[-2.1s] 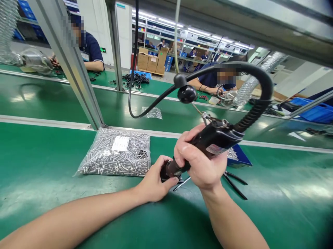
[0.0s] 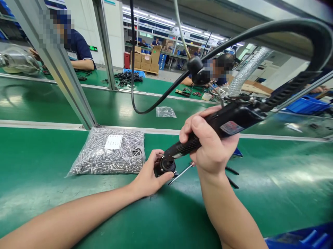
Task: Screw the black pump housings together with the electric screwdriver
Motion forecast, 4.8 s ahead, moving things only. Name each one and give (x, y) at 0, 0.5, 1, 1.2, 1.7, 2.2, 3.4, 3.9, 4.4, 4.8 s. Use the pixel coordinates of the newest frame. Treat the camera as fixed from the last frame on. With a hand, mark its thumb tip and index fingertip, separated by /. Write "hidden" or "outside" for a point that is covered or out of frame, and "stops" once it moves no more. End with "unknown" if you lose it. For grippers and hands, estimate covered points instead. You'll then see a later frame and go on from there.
black electric screwdriver: (213, 130) (214, 133) (212, 132) (207, 129) (192, 123) (210, 126) (224, 116) (219, 117) (220, 120) (221, 121)
black pump housing: (164, 167) (162, 160) (163, 161) (157, 162) (152, 172) (153, 171) (164, 161) (164, 163) (165, 164) (168, 166)
left hand: (173, 174)/(167, 157) (169, 167)/(165, 156) (170, 166)/(165, 155) (170, 167)/(165, 159) (164, 166)/(158, 147) (164, 164)/(158, 149) (165, 168)/(162, 157) (166, 168)/(164, 158) (169, 170)/(166, 160) (175, 175)/(171, 160)
right hand: (190, 119)/(199, 122) (197, 129)/(205, 127) (186, 136)/(196, 133) (189, 137)/(200, 139) (172, 136)/(203, 134) (202, 141)/(206, 136) (215, 127)/(218, 129) (215, 131)/(211, 127) (212, 131)/(217, 133) (204, 122)/(214, 125)

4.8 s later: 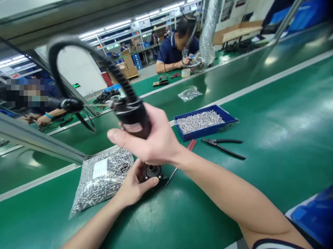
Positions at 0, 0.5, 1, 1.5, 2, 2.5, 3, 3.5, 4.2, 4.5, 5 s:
black electric screwdriver: (135, 123) (137, 131) (130, 135) (133, 136) (134, 139) (134, 141) (134, 145) (133, 143) (143, 144) (143, 145) (141, 141)
left hand: (158, 178)/(154, 163) (159, 180)/(153, 155) (159, 183)/(156, 160) (159, 184)/(156, 162) (160, 186)/(158, 163) (160, 186)/(159, 162) (160, 184)/(160, 161) (161, 184)/(159, 162) (154, 172)/(150, 153) stops
right hand: (106, 138)/(127, 131) (107, 134)/(114, 131) (103, 146)/(109, 144) (106, 143)/(111, 135) (105, 142)/(114, 141) (103, 146)/(116, 145) (102, 145)/(121, 145) (101, 142)/(117, 141) (118, 147)/(126, 143) (115, 155)/(129, 143) (107, 141)/(129, 138)

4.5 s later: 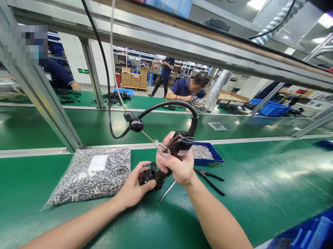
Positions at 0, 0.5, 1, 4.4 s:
black electric screwdriver: (173, 156) (174, 153) (169, 146) (169, 146)
black pump housing: (149, 177) (149, 178) (140, 179) hidden
light blue plastic bin: (169, 6) (169, 6) (169, 6) (170, 22)
left hand: (157, 181)/(153, 166) (155, 182)/(152, 165) (136, 170)/(152, 172) unknown
right hand: (158, 156)/(166, 150) (155, 143)/(165, 146) (163, 130)/(167, 131) (193, 57)/(185, 60)

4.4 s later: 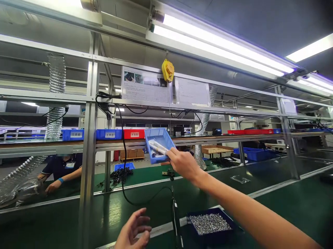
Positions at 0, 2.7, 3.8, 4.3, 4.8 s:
light blue plastic bin: (159, 145) hidden (160, 245) (155, 224) (159, 131)
white label backing paper: hidden hidden (155, 226) (151, 214) hidden
clear plastic tube: (159, 147) outside (170, 246) hidden hidden
right hand: (171, 158)/(169, 158) outside/(167, 243) outside unknown

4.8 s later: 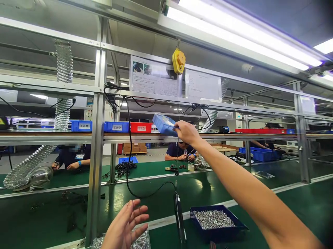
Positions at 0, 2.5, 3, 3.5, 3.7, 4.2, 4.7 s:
white label backing paper: hidden hidden hidden (158, 220) (138, 203) (166, 194) (166, 194)
small silver label sticker: hidden hidden hidden hidden hidden (173, 232) (176, 223)

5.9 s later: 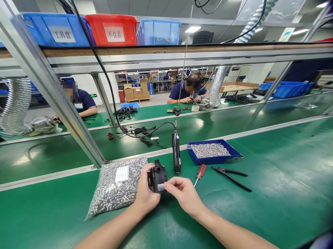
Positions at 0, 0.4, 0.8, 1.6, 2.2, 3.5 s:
right hand: (164, 183)/(165, 190) (164, 184)/(165, 191) (165, 188)/(163, 190) (167, 179)/(171, 186) (162, 191)/(165, 189) (166, 185)/(171, 193)

